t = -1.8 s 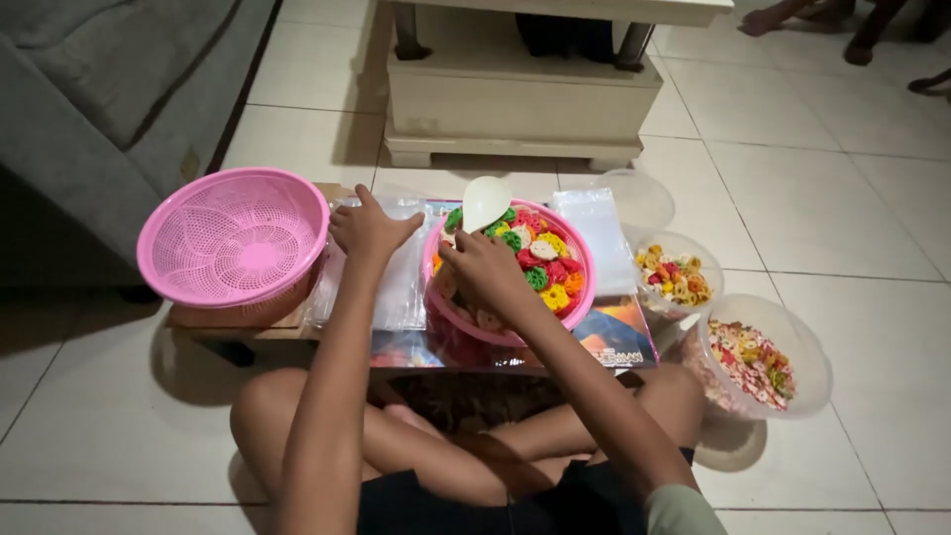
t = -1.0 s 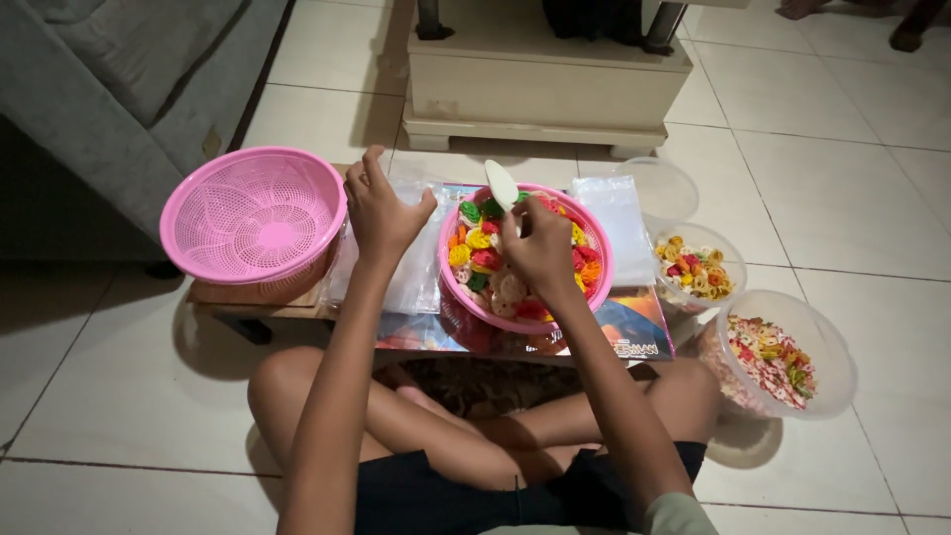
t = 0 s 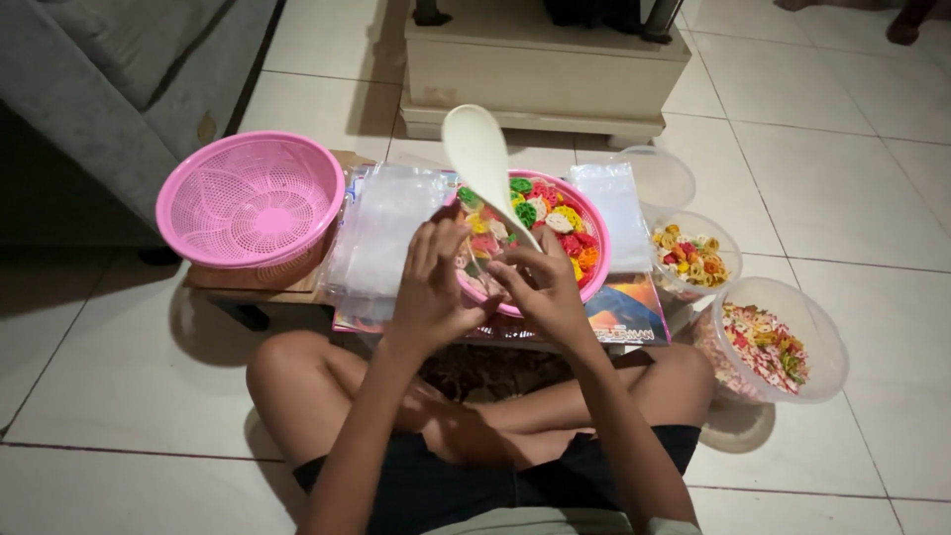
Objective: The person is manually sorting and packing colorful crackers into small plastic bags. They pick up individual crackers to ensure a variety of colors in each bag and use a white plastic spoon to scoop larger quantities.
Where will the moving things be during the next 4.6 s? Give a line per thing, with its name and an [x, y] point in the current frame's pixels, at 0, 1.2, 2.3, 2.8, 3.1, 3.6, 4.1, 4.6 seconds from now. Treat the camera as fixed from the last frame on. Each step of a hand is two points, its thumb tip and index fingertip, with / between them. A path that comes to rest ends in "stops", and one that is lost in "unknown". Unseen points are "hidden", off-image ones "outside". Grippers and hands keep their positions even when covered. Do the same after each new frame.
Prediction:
white plastic spoon: [487, 174] [543, 197] [595, 225] [602, 250] [599, 238] [576, 223] [562, 207] [570, 210]
small clear plastic bag: [478, 256] [510, 267] [452, 269] [459, 268] [460, 266] [461, 258] [461, 236] [466, 239]
white cracker: [559, 221] [559, 221] [559, 221] [559, 221] [559, 221] [528, 207] [521, 209] [535, 205]
left hand: [493, 297]/[468, 228] [530, 334]/[484, 211] [470, 300]/[440, 226] [473, 304]/[445, 227] [476, 299]/[446, 224] [478, 289]/[447, 216] [478, 262]/[448, 199] [479, 269]/[454, 203]
right hand: [487, 271]/[487, 266] [549, 273]/[540, 282] [645, 249]/[641, 238] [648, 269]/[645, 258] [642, 258]/[635, 251] [625, 235]/[619, 232] [612, 204]/[606, 203] [617, 216]/[610, 210]

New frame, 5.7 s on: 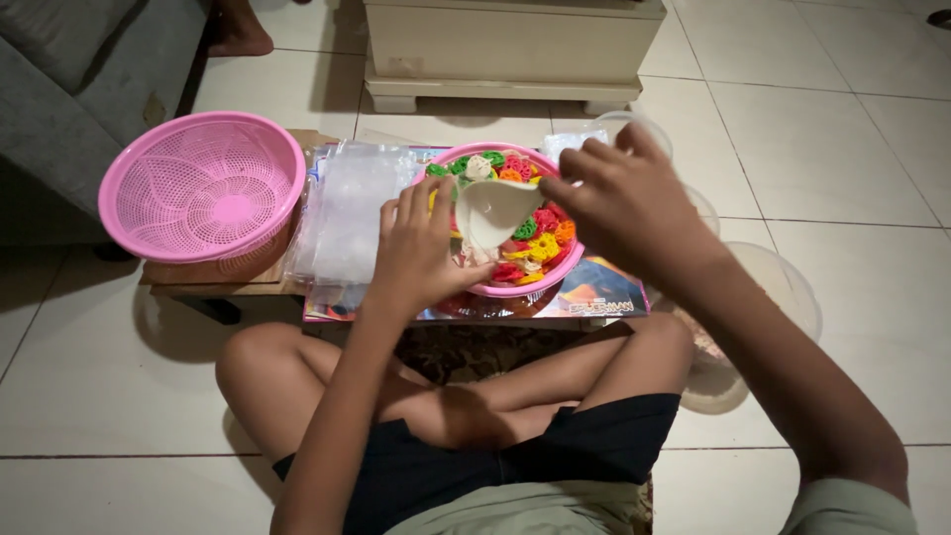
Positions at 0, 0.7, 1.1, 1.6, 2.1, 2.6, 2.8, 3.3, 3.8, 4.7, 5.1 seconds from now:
white plastic spoon: [507, 205] [533, 189] [517, 185] [511, 185] [512, 189] [548, 182] [603, 172] [579, 200] [582, 192] [511, 244] [534, 226]
small clear plastic bag: [464, 238] [434, 250] [420, 216] [409, 204] [414, 201] [420, 207] [424, 215] [429, 238] [440, 236] [478, 261] [473, 255]
left hand: [489, 268]/[452, 179] [458, 285]/[414, 210] [441, 236]/[400, 172] [425, 228]/[381, 171] [422, 226]/[391, 168] [429, 231]/[398, 164] [439, 243]/[403, 173] [446, 268]/[405, 198] [456, 274]/[425, 198] [499, 298]/[480, 210] [490, 292]/[467, 201]
right hand: [583, 190]/[560, 190] [594, 184]/[582, 185] [578, 175]/[556, 175] [573, 178]/[550, 174] [571, 186]/[550, 186] [611, 183]/[600, 180] [669, 170]/[652, 170] [635, 206]/[627, 204] [647, 217]/[634, 199] [574, 233]/[555, 223] [620, 219]/[591, 210]

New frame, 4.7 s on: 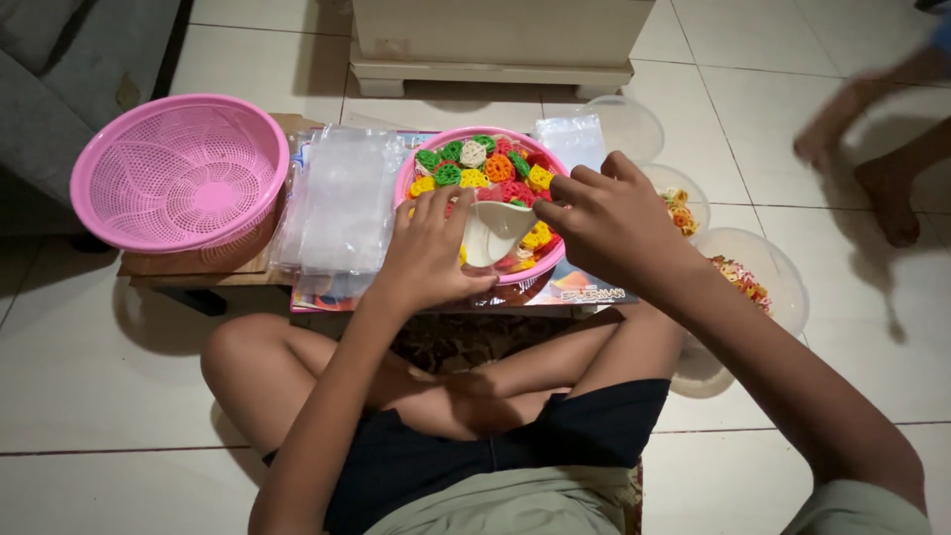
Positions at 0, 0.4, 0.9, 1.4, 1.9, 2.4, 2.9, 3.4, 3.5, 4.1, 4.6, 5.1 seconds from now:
white plastic spoon: [504, 227] [526, 209] [569, 204] [562, 203] [548, 201] [543, 201] [553, 197] [527, 221] [515, 225] [554, 156] [527, 172] [541, 159]
small clear plastic bag: [470, 245] [465, 238] [453, 234] [441, 235] [440, 237] [431, 244] [450, 237] [465, 243] [471, 247] [452, 212] [436, 217] [440, 222]
green cracker: [509, 211] [509, 211] [509, 211] [509, 211] [509, 211] [498, 193] [508, 192] [474, 234] [468, 242] [442, 234] [428, 244] [431, 251]
left hand: [491, 282]/[472, 193] [483, 277]/[458, 183] [475, 277]/[438, 176] [464, 275]/[423, 182] [462, 277]/[421, 187] [454, 279]/[416, 193] [465, 277]/[438, 191] [485, 284]/[465, 191] [491, 283]/[472, 190] [484, 243]/[423, 150] [475, 237]/[392, 157] [482, 242]/[398, 166]
right hand: [567, 216]/[548, 205] [613, 201]/[585, 192] [639, 200]/[618, 196] [630, 199]/[611, 192] [611, 193]/[593, 192] [599, 209]/[591, 203] [619, 201]/[608, 194] [596, 207]/[581, 210] [578, 209]/[563, 212] [627, 178]/[610, 165] [567, 217]/[564, 197] [557, 208]/[562, 192]

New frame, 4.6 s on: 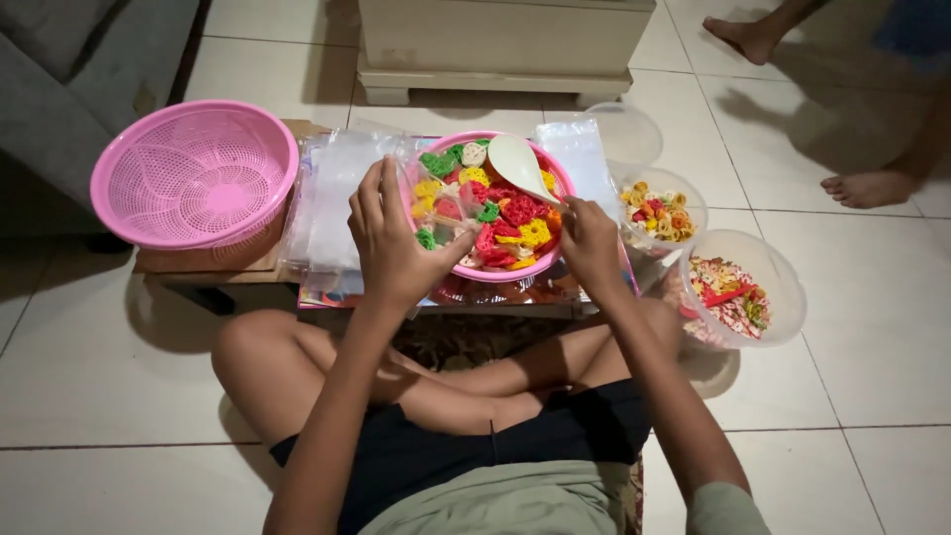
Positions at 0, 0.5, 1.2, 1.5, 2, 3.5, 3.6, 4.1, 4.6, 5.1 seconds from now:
small clear plastic bag: [435, 214] [439, 219] [432, 217] [427, 218] [479, 212] [476, 254] [477, 255] [485, 277] stops
white cracker: hidden hidden hidden hidden [507, 283] [500, 310] [500, 318] [505, 340] [507, 338] [511, 336]
yellow cracker: hidden hidden hidden [455, 271] [469, 260] [478, 293] [480, 295] [482, 320] [485, 321] [490, 319]
green cracker: [426, 238] [430, 244] [430, 235] [427, 234] [441, 275] [448, 303] [448, 313] [454, 345] [458, 343] [451, 326]
left hand: [473, 234]/[393, 157] [480, 239]/[399, 165] [480, 223]/[376, 164] [474, 226]/[353, 168] [464, 273]/[457, 255] [480, 296]/[474, 280] [481, 299]/[477, 282] [482, 305]/[483, 297] [480, 309]/[479, 301] [490, 323]/[482, 305]
right hand: [564, 217]/[560, 198] [554, 208]/[559, 193] [487, 302]/[501, 256] [457, 299]/[460, 294] [492, 280]/[488, 257] [489, 300]/[486, 287] [495, 299]/[495, 288] [489, 306]/[490, 301] [491, 306]/[494, 300] [496, 302]/[502, 303]

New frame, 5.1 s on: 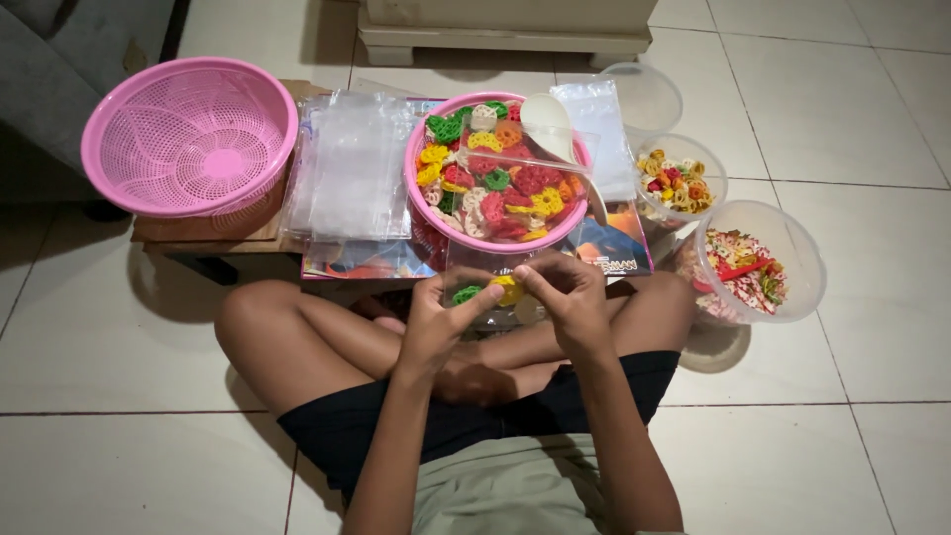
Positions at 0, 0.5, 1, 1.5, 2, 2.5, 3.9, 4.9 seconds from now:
white plastic spoon: [557, 141] [557, 141] [557, 141] [557, 141] [557, 141] [574, 145] [570, 176] [544, 238]
small clear plastic bag: [505, 241] [505, 245] [531, 251] [515, 270] [473, 265] [453, 270] [479, 263] [496, 263]
white cracker: [528, 308] [495, 306] [495, 312] hidden hidden hidden hidden hidden
yellow cracker: [505, 290] [482, 275] [494, 282] [503, 294] [465, 295] [431, 296] hidden hidden
green cracker: [467, 297] [443, 275] [473, 265] [458, 271] [443, 277] hidden hidden [413, 287]
red cracker: hidden [529, 176] [529, 176] [529, 176] [529, 176] [529, 176] [529, 172] [503, 258]
left hand: [506, 294]/[497, 276] [469, 274]/[462, 257] [483, 279]/[395, 227] [556, 332]/[491, 193] [521, 289]/[468, 213] [491, 280]/[445, 223] [513, 279]/[471, 213] [539, 279]/[491, 202]
right hand: [513, 273]/[518, 274] [535, 252]/[532, 235] [564, 238]/[591, 187] [514, 309]/[524, 260] [592, 170]/[602, 156] [623, 196]/[627, 171] [645, 206]/[626, 185] [636, 228]/[596, 211]

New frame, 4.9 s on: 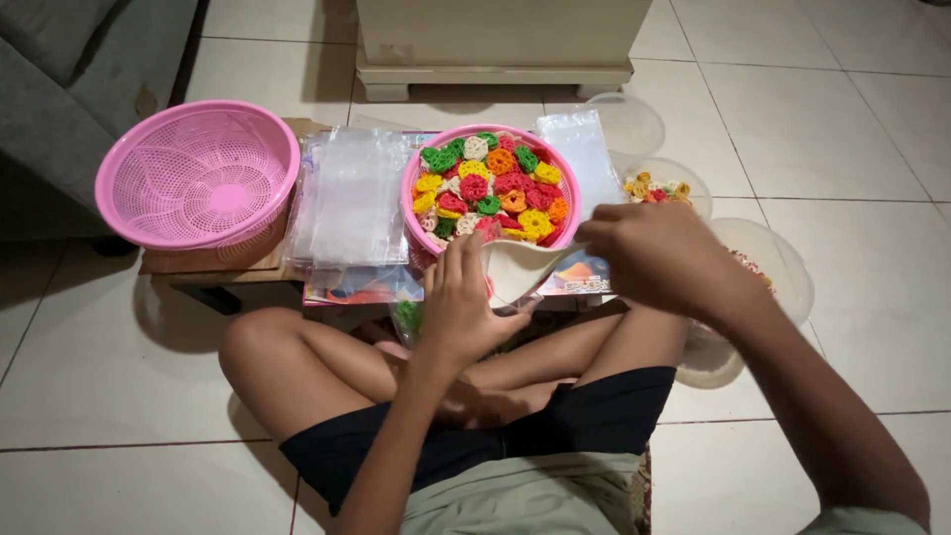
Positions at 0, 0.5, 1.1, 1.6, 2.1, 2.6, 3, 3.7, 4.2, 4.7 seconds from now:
white plastic spoon: [529, 266] [543, 216] [566, 212] [565, 187] [585, 196] [549, 200] [555, 194] [545, 254] [519, 264] [573, 215]
small clear plastic bag: [487, 290] [470, 278] [456, 281] [457, 284] [453, 284] [452, 284] [465, 262] [497, 284] [496, 287] [466, 270]
green cracker: [407, 315] hidden hidden hidden hidden hidden [380, 302] [412, 305] [419, 305] hidden
red cracker: hidden hidden hidden [522, 218] [522, 218] [508, 213] [511, 196] [511, 258] hidden hidden
left hand: [530, 304]/[481, 232] [501, 293]/[437, 223] [495, 299]/[429, 240] [496, 301]/[432, 243] [493, 302]/[429, 245] [490, 297]/[427, 240] [497, 279]/[439, 214] [525, 308]/[482, 230] [523, 310]/[479, 230] [501, 287]/[441, 232]
right hand: [620, 253]/[581, 238] [660, 220]/[630, 198] [645, 230]/[625, 219] [633, 191]/[622, 192] [660, 207]/[642, 191] [620, 221]/[604, 202] [629, 226]/[609, 199] [650, 252]/[611, 237] [595, 269]/[575, 259] [650, 228]/[630, 217]

